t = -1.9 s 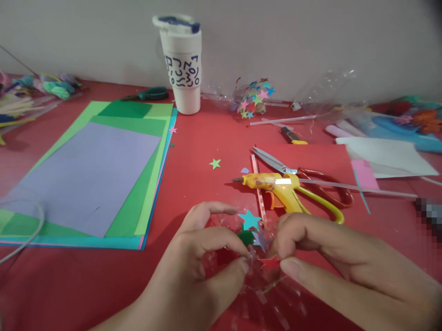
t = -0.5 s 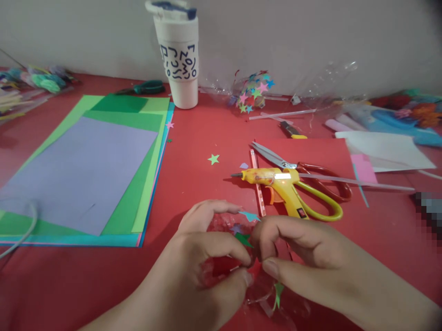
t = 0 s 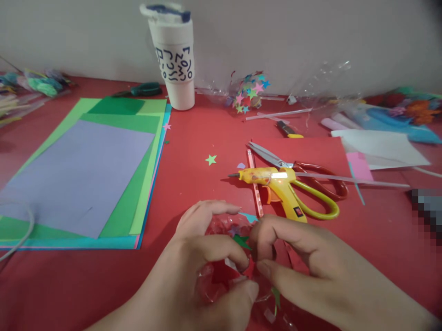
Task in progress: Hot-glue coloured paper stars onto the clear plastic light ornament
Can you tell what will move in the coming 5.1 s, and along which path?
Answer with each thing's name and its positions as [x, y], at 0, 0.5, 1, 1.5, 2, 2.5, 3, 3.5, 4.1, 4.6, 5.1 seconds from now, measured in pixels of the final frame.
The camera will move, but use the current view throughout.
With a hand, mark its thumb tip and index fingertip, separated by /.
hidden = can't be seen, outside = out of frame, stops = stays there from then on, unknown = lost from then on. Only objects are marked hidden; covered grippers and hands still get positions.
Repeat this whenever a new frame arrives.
clear plastic light ornament with stars: [242, 267] [240, 266] [239, 269] [237, 272] [237, 274] [239, 276] [234, 292] [234, 292] [234, 292] [244, 281] [307, 215]
red paper star: [249, 268] hidden hidden hidden hidden hidden hidden hidden outside [245, 318] hidden
left hand: [239, 273]/[253, 285] [227, 270]/[249, 283] [229, 275]/[249, 295] [231, 273]/[247, 288] [227, 272]/[242, 287] [231, 255]/[239, 280] [212, 222]/[215, 239] [218, 227]/[211, 241] [206, 201]/[205, 201] [204, 222]/[233, 238] unknown
right hand: [272, 269]/[272, 276] [274, 278]/[262, 284] [278, 282]/[270, 294] [278, 284]/[272, 291] [267, 281]/[267, 292] [275, 278]/[270, 292] [267, 267]/[251, 275] [294, 265]/[276, 267] [271, 261]/[260, 225] [257, 238]/[247, 231] [382, 167]/[327, 143]

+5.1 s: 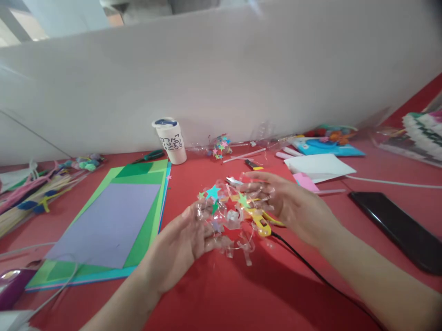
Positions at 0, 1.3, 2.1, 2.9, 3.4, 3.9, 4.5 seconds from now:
clear plastic light ornament with stars: [229, 213] [237, 225] [235, 228] [237, 233] [236, 232] [241, 236] [233, 224]
right hand: [263, 187]/[247, 178] [234, 260]/[241, 188] [260, 213]/[245, 216] [257, 221]/[249, 222] [257, 234]/[248, 235] [270, 208]/[261, 213] [257, 222]/[241, 183]

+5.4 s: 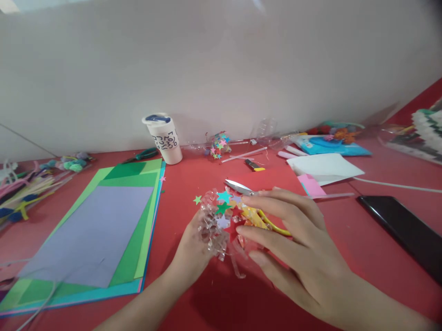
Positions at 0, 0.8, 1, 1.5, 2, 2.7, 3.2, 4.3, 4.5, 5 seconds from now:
clear plastic light ornament with stars: [224, 226] [228, 230] [226, 231] [227, 229] [221, 242] [215, 242] [215, 242] [218, 242] [203, 229] [198, 157]
yellow hot glue gun: [250, 215] [250, 215] [250, 215] [250, 215] [250, 215] [247, 210] [247, 209] [264, 200] [265, 199] [248, 214]
red paper star: hidden hidden hidden [219, 245] [208, 251] hidden hidden hidden hidden hidden
left hand: [228, 234]/[218, 215] [226, 240]/[215, 209] [228, 242]/[217, 210] [219, 243]/[218, 214] [212, 255]/[213, 220] [188, 253]/[201, 220] [185, 255]/[207, 222] [204, 239]/[216, 232] [188, 224]/[195, 223] [188, 163]/[186, 165]
right hand: [258, 244]/[242, 236] [271, 230]/[257, 232] [266, 232]/[257, 241] [257, 209]/[244, 193] [242, 225]/[227, 217] [257, 207]/[264, 229] [254, 223]/[267, 225] [271, 212]/[280, 219] [272, 210]/[281, 218] [261, 227]/[270, 233]

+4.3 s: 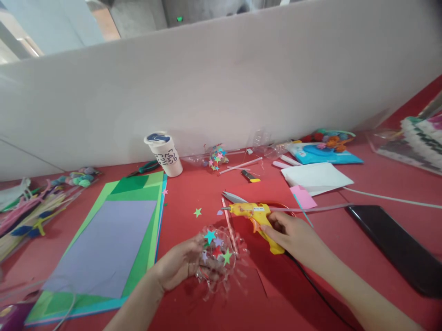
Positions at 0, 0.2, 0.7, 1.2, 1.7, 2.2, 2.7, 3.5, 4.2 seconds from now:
clear plastic light ornament with stars: [216, 256] [203, 245] [197, 175] [197, 167] [215, 173] [219, 173] [221, 169] [206, 172] [211, 183]
yellow hot glue gun: [257, 215] [259, 214] [244, 228] [233, 242] [239, 238] stops
left hand: [204, 253]/[215, 246] [189, 241]/[195, 240] [188, 180]/[186, 183] [186, 171]/[200, 172] [191, 170]/[221, 174] [225, 191]/[216, 175] [216, 190]/[225, 187] [220, 188]/[220, 180] [226, 196]/[216, 171]
right hand: [264, 226]/[272, 232] [265, 224]/[274, 231] [255, 240]/[263, 245] [244, 230]/[252, 236] [231, 186]/[228, 183] [235, 179]/[233, 184] [234, 191]/[232, 186] [238, 195]/[230, 187] [238, 188]/[238, 187]

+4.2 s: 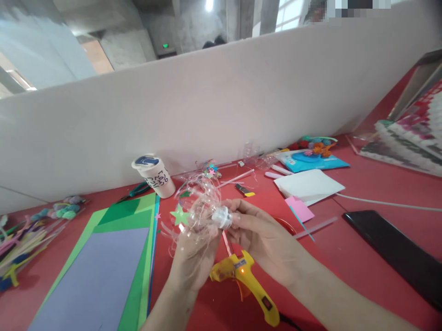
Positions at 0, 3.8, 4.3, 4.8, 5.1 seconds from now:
clear plastic light ornament with stars: [200, 211] hidden [230, 232] [218, 210] [201, 203]

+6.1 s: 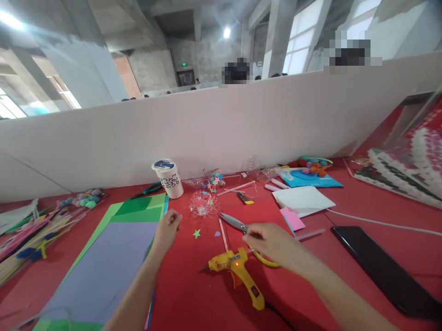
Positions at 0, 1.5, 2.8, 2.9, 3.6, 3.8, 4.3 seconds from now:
yellow hot glue gun: [235, 263] [337, 248] [321, 260] [321, 261] [309, 264] stops
pink striped straw: [224, 239] [224, 239] [224, 239] [224, 239] [224, 239] [224, 239] [207, 273]
scissors with red and yellow handles: [247, 230] [247, 230] [247, 230] [247, 230] [247, 230] [247, 230] [236, 250]
red paper sheet: [273, 280] [269, 298] [263, 301] [264, 300] stops
left hand: [184, 215]/[183, 211] outside/[258, 293] outside/[256, 305] outside/[255, 306] outside/[252, 311] [236, 317]/[234, 304] [203, 300]/[211, 286]
right hand: [242, 237]/[250, 247] [329, 248]/[345, 263] [316, 251]/[315, 237] [312, 251]/[311, 237] unknown

